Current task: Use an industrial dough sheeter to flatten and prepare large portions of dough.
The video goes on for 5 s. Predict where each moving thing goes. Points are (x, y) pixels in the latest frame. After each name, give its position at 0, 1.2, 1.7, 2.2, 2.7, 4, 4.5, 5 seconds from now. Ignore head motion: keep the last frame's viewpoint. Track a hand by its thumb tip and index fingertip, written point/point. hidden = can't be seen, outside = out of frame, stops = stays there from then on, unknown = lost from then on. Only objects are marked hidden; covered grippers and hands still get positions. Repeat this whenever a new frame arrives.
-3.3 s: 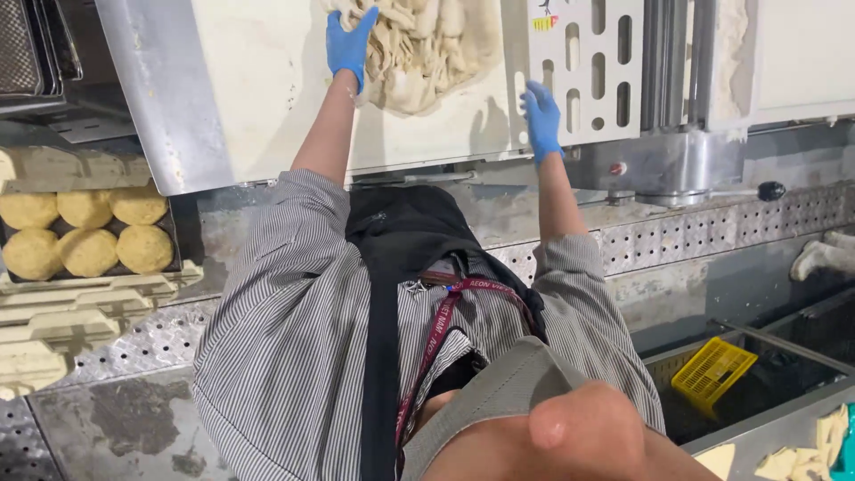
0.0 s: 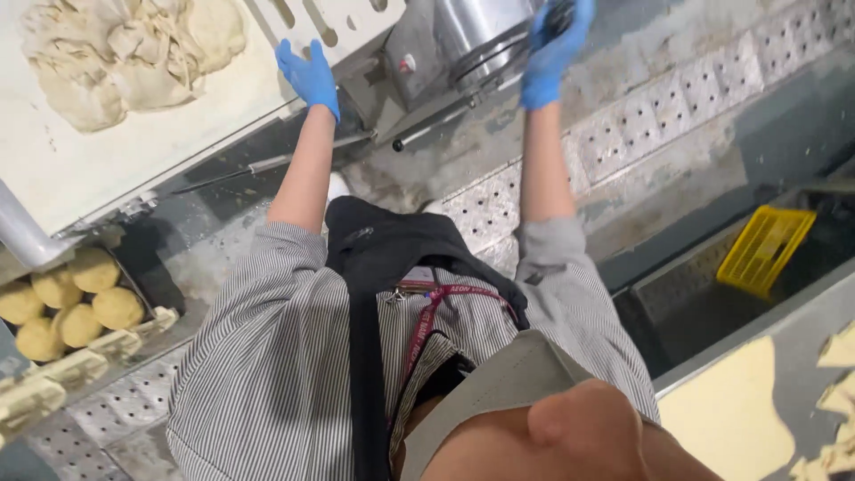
thickness lever with large black knob: hidden (347, 186) (347, 186) (347, 186) (347, 186) (347, 186) (359, 188) (427, 170)
direction control bar with small black knobs: (461, 107) (415, 144) (422, 156) (424, 156) (429, 157) (440, 164) (440, 159) (456, 157)
left hand: (313, 33)/(283, 31) (250, 90)/(235, 103) (237, 107)/(238, 121) (255, 103)/(242, 116) (251, 109)/(242, 121) (289, 140)/(266, 149) (337, 169)/(350, 174) (419, 141)/(446, 147)

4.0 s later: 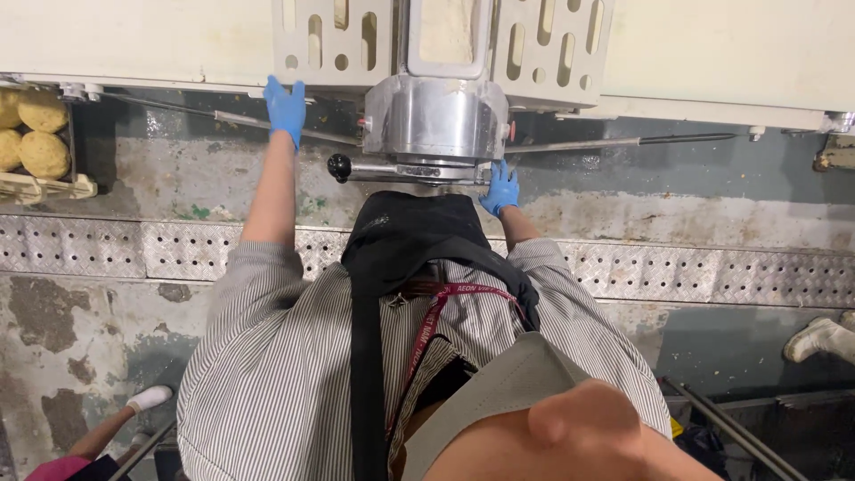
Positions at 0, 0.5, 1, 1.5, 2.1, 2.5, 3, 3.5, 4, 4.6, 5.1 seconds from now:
thickness lever with large black knob: (339, 166) (343, 158) (425, 177) (419, 172) (410, 170) (413, 169) (443, 167) (476, 176) stops
direction control bar with small black knobs: (425, 182) (428, 177) (443, 184) (452, 181) (452, 181) (443, 181) (451, 179) (421, 185) stops
left hand: (297, 77)/(269, 72) (329, 131)/(339, 143) (421, 150)/(441, 170) (459, 175)/(480, 153) (453, 168)/(479, 148) (450, 169)/(480, 155) (470, 167)/(490, 149) (488, 183)/(493, 167) (477, 189)/(493, 169) (479, 178)/(493, 155) (481, 177)/(490, 164)
right hand: (477, 198)/(493, 161) (481, 195)/(497, 163) (499, 193)/(509, 187) (599, 67)/(584, 83) (521, 142)/(528, 135) (504, 170)/(505, 177) (483, 194)/(490, 175) (474, 186)/(486, 165) stops

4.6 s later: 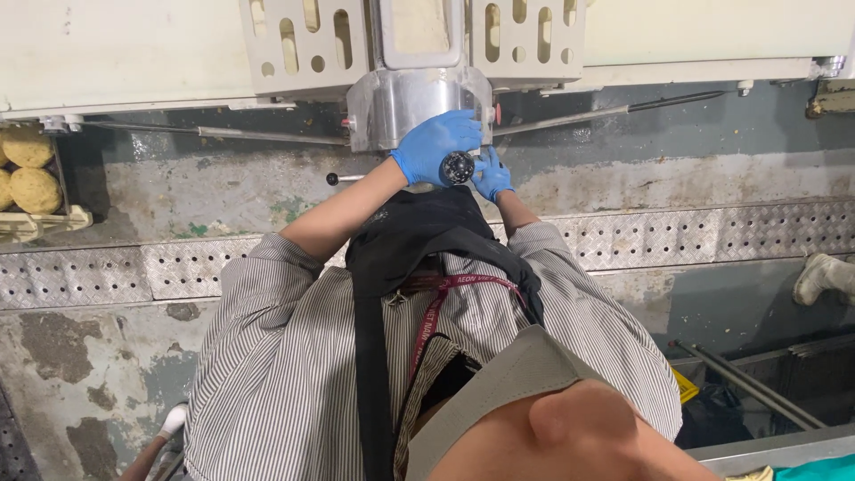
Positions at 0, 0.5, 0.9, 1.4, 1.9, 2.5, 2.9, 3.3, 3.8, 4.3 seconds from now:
thickness lever with large black knob: (457, 168) (458, 165) (462, 164) (488, 164) (488, 163) (491, 159) (493, 159) (490, 159) (475, 158) (460, 160)
left hand: (468, 167)/(480, 142) (470, 166)/(478, 152) (476, 163)/(481, 154) (492, 164)/(481, 154) (489, 168)/(479, 157) (488, 162)/(480, 154) (491, 164)/(480, 153) (490, 163)/(479, 152) (475, 161)/(466, 149) (463, 157)/(464, 147)
right hand: (470, 176)/(477, 153) (470, 175)/(483, 154) (476, 182)/(484, 153) (485, 176)/(504, 170) (487, 177)/(501, 167) (487, 170)/(498, 155) (485, 168)/(499, 153) (487, 169)/(502, 153) (482, 170)/(489, 163) (477, 169)/(486, 162)

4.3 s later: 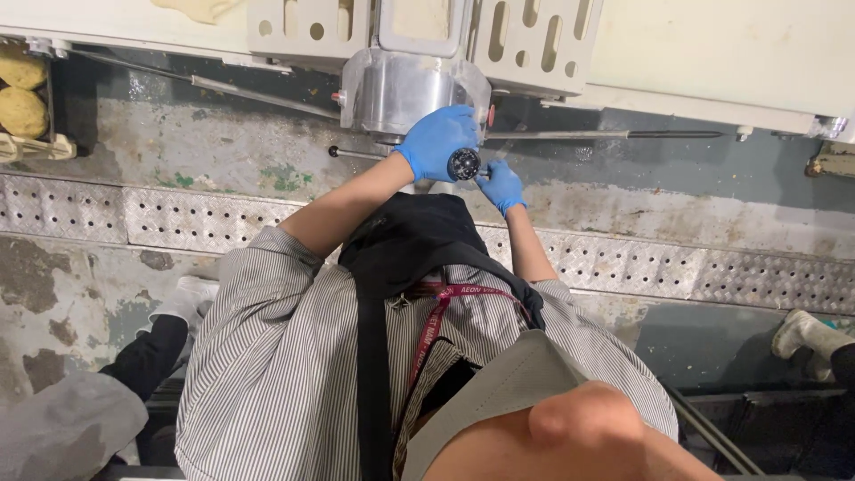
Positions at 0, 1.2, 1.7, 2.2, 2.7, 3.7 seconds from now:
pale yellow dough: (200, 8) (200, 8) (200, 8) (200, 8) (363, 64) (384, 116)
thickness lever with large black knob: (464, 164) (99, 268) stops
direction control bar with small black knobs: (410, 162) (241, 223) (241, 223) (241, 223) (241, 223) (205, 226)
left hand: (467, 162)/(469, 152) (488, 95)/(485, 49) (435, 50)/(487, 44) (443, 53)/(482, 53) (404, 108)/(379, 81) (289, 207)/(301, 206)
right hand: (475, 176)/(484, 170) (517, 127)/(529, 107) (431, 108)/(426, 69) (460, 111)/(463, 75) (519, 100)/(534, 78) (494, 52)/(498, 32)

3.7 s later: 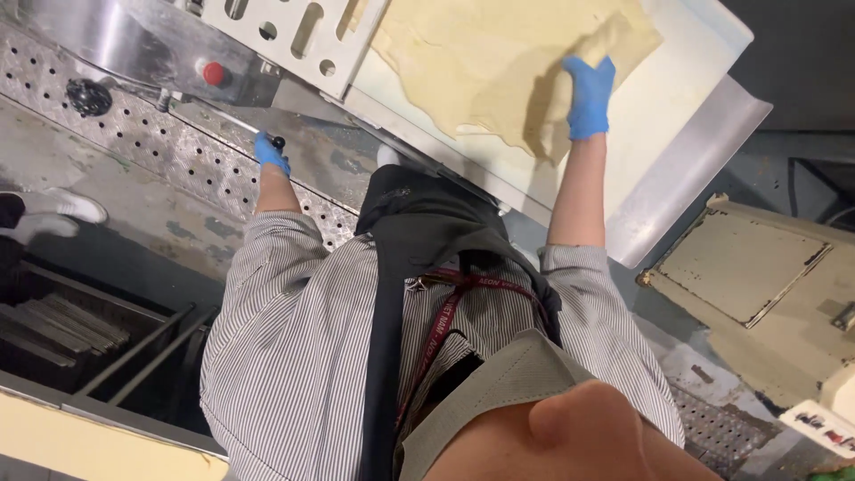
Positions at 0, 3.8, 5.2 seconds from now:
pale yellow dough: (508, 67) (504, 41) (510, 68)
thickness lever with large black knob: (88, 96) (88, 96) (64, 32)
direction control bar with small black knobs: (194, 102) (189, 119) (189, 119)
left hand: (260, 120)/(269, 125) (400, 39)/(407, 18) outside/(103, 5)
right hand: (566, 54)/(574, 38) (504, 98)/(498, 73) (497, 35)/(542, 4)

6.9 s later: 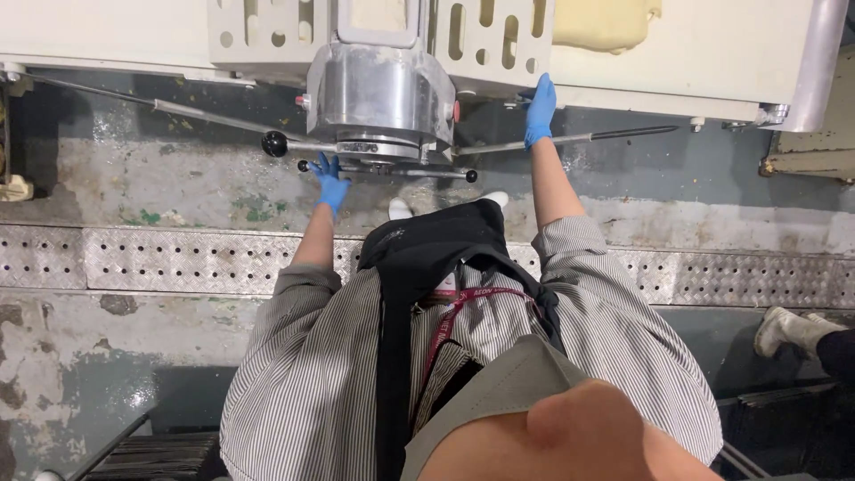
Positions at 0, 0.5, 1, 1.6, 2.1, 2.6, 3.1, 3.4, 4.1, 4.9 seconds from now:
thickness lever with large black knob: (274, 143) (274, 141) (278, 141) (285, 149) (370, 151) (365, 148) (367, 143) (365, 140) (421, 155) (419, 152)
left hand: (358, 172)/(338, 146) (256, 106)/(272, 119) (280, 113)/(285, 138) (266, 121)/(283, 131) (383, 130)/(388, 149) (390, 133)/(390, 152) (391, 127)/(392, 146) (389, 124)/(391, 142) (450, 169)/(455, 140) (445, 149)/(450, 142)
right hand: (546, 73)/(535, 73) (550, 74)/(540, 71) (527, 108)/(543, 96) (452, 177)/(459, 180) (446, 197)/(451, 164) (446, 194)/(450, 162) (446, 192)/(450, 161) (446, 192)/(450, 161) (458, 174)/(461, 173) (456, 181)/(479, 135)

